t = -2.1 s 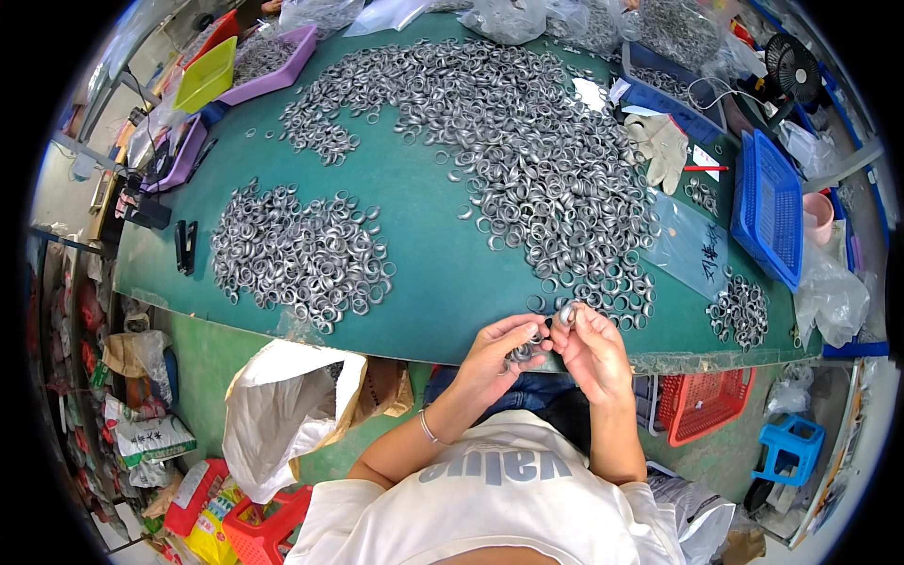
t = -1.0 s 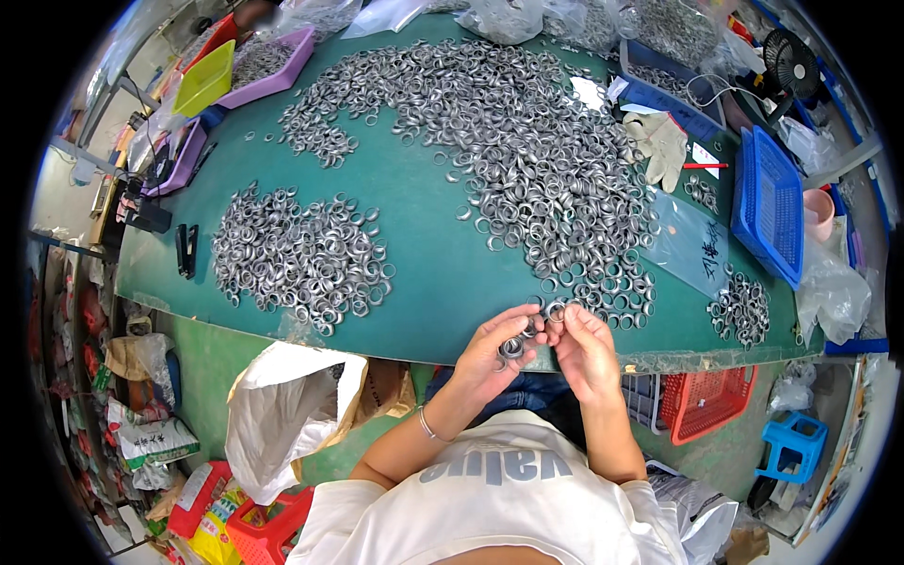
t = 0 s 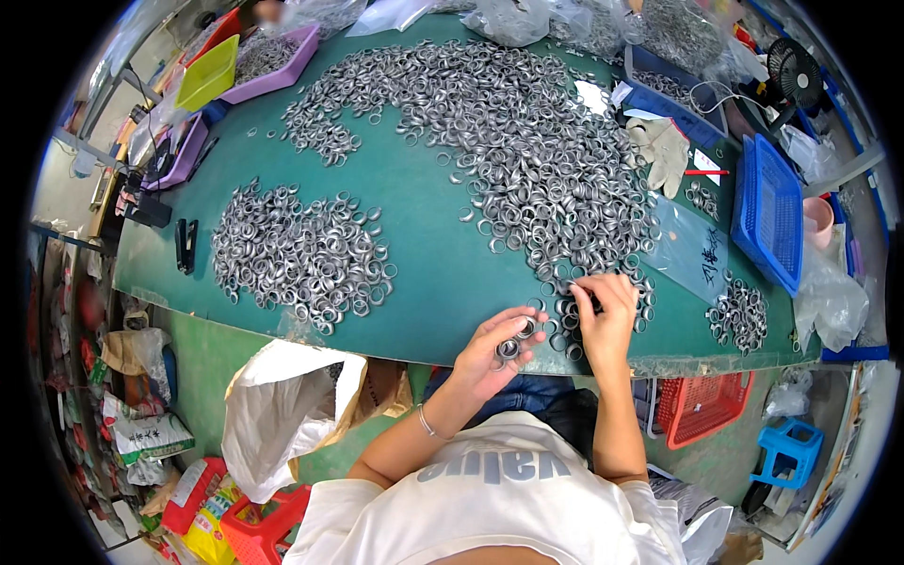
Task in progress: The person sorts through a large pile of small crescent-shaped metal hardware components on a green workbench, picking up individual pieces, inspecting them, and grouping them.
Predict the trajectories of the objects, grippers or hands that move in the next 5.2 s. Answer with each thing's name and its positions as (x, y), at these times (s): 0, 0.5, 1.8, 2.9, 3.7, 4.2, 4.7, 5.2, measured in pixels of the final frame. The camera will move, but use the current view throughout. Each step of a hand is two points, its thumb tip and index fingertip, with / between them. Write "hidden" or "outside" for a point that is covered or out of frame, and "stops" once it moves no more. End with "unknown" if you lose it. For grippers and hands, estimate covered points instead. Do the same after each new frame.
bunch of metal rings: (514, 340) (520, 347) (520, 343) (458, 312) (509, 326) (383, 268) (297, 212) hidden
left hand: (519, 322)/(529, 310) (527, 322)/(539, 311) (521, 317)/(539, 308) (437, 298)/(460, 279) (490, 315)/(520, 291) (380, 241)/(387, 233) (304, 211)/(300, 204) (302, 213)/(297, 206)
right hand: (576, 290)/(581, 286) (560, 327)/(561, 323) (570, 316)/(565, 308) (544, 339)/(539, 334) (554, 350)/(551, 347) (564, 349)/(558, 346) (554, 352)/(549, 348) (597, 340)/(598, 332)

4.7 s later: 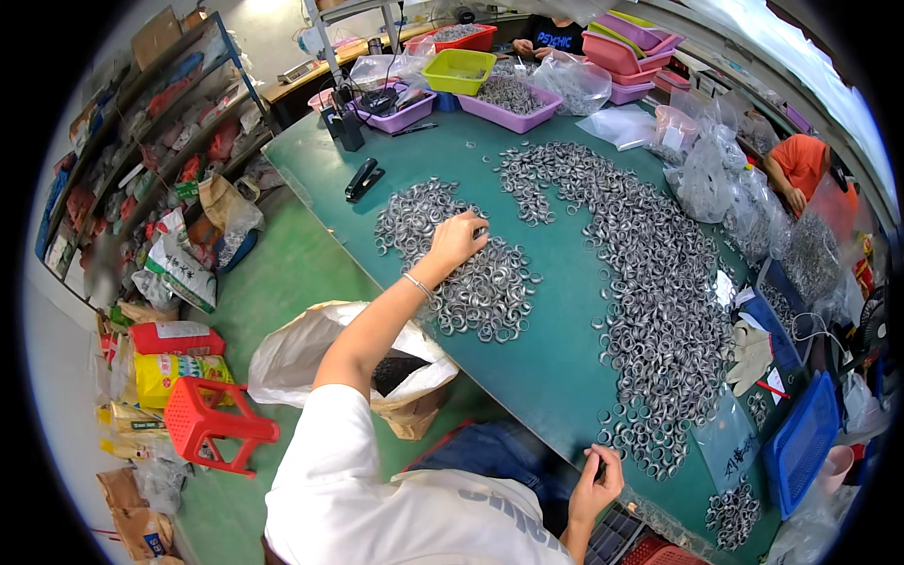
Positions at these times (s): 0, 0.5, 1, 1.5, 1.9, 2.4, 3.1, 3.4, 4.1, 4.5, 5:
silver metal ring: hidden hidden hidden hidden (624, 449) (587, 457) hidden hidden hidden hidden hidden
silver metal ring: hidden hidden hidden hidden hidden hidden (653, 452) (634, 455) hidden hidden hidden
left hand: (483, 235)/(484, 228) (488, 236)/(487, 228) (562, 399)/(576, 383) (580, 444)/(600, 430) (594, 457)/(613, 439) (598, 449)/(606, 456) (600, 439)/(608, 446) (603, 450)/(613, 446) (599, 446)/(612, 443) stops
right hand: (595, 455)/(594, 449) (629, 464)/(634, 458) (601, 434)/(643, 425) (686, 429)/(694, 425) (629, 456)/(633, 454) (659, 440)/(665, 438) (648, 462)/(656, 458) (634, 463)/(634, 462) (651, 446)/(655, 446) (619, 453)/(619, 451) (630, 446)/(633, 445)

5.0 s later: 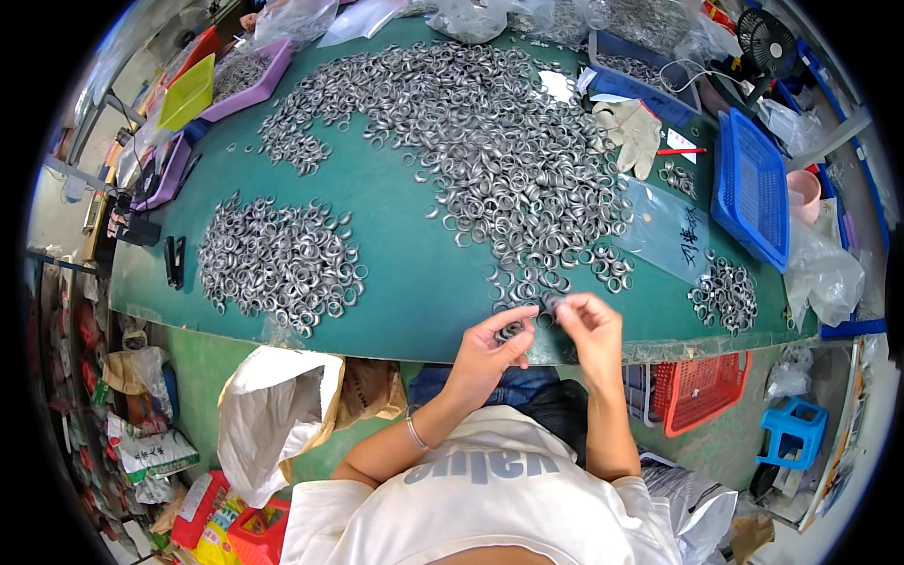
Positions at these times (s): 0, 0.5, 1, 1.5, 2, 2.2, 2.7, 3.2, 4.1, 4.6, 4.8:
bunch of metal rings: (508, 333) (502, 353) (510, 342) (491, 345) (478, 345) (475, 343) (478, 342) (476, 337) (464, 347) (496, 332) (494, 339)
left hand: (526, 332)/(535, 314) (514, 325)/(530, 319) (529, 327)/(537, 314) (497, 321)/(509, 308) (487, 324)/(500, 311) (483, 322)/(495, 310) (483, 320)/(496, 310) (469, 307)/(494, 303) (471, 316)/(487, 310) (510, 317)/(521, 315) (499, 308)/(513, 323)
right hand: (557, 308)/(559, 306) (559, 284)/(565, 281) (548, 325)/(539, 322) (514, 229)/(514, 223) (502, 212)/(506, 206) (530, 219)/(532, 219) (565, 236)/(569, 230) (590, 264)/(598, 261) (558, 255)/(567, 240) (529, 324)/(528, 320) (548, 286)/(550, 277)

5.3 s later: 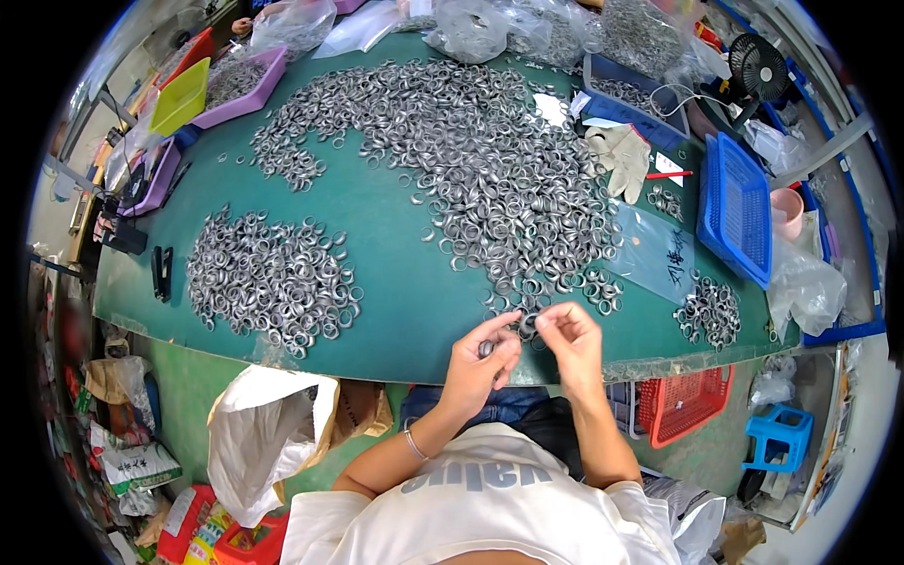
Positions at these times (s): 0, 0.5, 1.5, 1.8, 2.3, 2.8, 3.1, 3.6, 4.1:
bunch of metal rings: (489, 350) (500, 362) (499, 362) (500, 362) (500, 365) (500, 357) (497, 359) (499, 349) (501, 347)
right hand: (538, 318)/(542, 319) (572, 250)/(578, 250) (572, 272)/(577, 266) (576, 270)/(579, 267) (566, 279)/(570, 275) (570, 267)/(573, 265) (571, 256)/(574, 262) (566, 317)/(550, 326) (559, 323)/(543, 327)

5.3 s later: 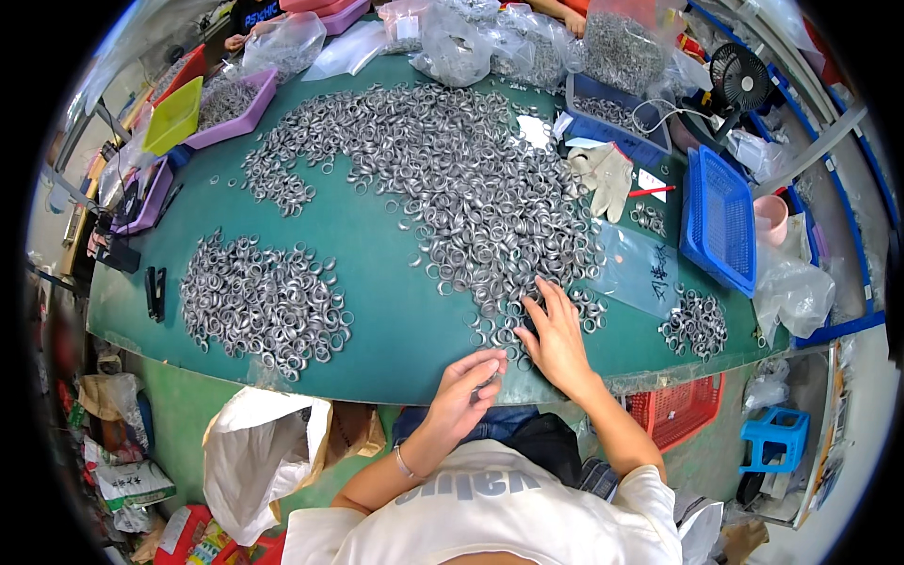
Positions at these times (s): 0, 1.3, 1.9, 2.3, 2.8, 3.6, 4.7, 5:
right hand: (521, 331)/(527, 297) (543, 305)/(549, 293) (543, 298)/(548, 297) (522, 373)/(518, 366) (561, 317)/(561, 309) (563, 336)/(568, 332) (561, 322)/(561, 316) (555, 323)/(557, 315)

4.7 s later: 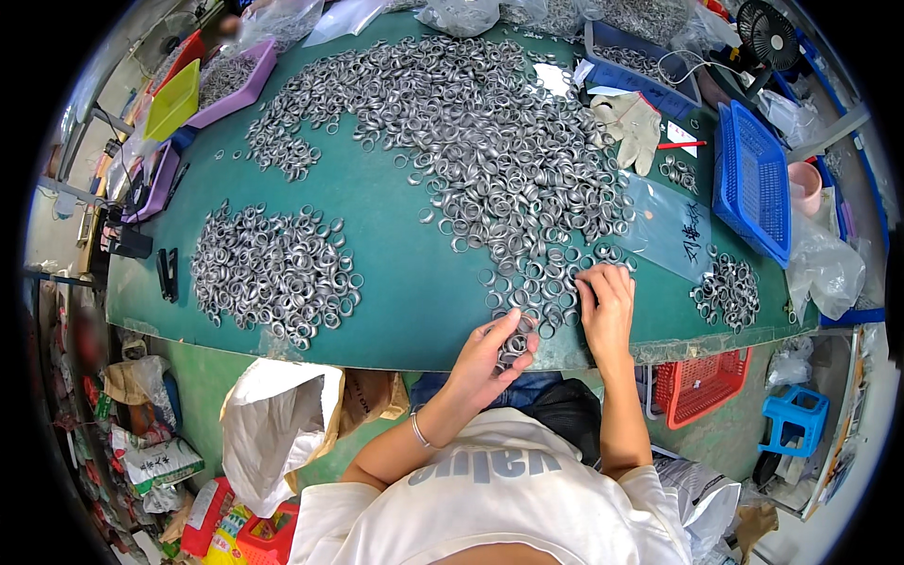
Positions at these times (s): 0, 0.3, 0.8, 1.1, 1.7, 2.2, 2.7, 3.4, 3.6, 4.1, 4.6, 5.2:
bunch of metal rings: (514, 345) (511, 350) (519, 354) (514, 350) (514, 351) (512, 354) (505, 352) (360, 349) (351, 338) (293, 315) (274, 314) (256, 276)
silver metal ring: hidden hidden (557, 322) (530, 330) hidden hidden hidden hidden hidden hidden hidden hidden
silver metal ring: hidden hidden hidden hidden (563, 315) (535, 329) (530, 327) (362, 317) (352, 304) hidden hidden hidden
left hand: (514, 311)/(533, 322) (506, 314)/(532, 328) (531, 330)/(546, 317) (530, 330)/(540, 321) (532, 332)/(539, 321) (523, 323)/(535, 330) (511, 324)/(526, 329) (351, 319)/(365, 316) (336, 308)/(349, 305) (272, 286)/(282, 281) (254, 286)/(262, 282) (265, 260)/(259, 257)
right hand: (587, 283)/(587, 276) (580, 283)/(582, 274) (575, 318)/(561, 323) (567, 315)/(567, 311) (569, 315)/(567, 316) (546, 333)/(547, 329) (556, 319)/(550, 315) (762, 498)/(694, 359) (820, 470)/(791, 358) (825, 374)/(807, 304) (801, 339)/(787, 291) (702, 276)/(697, 257)

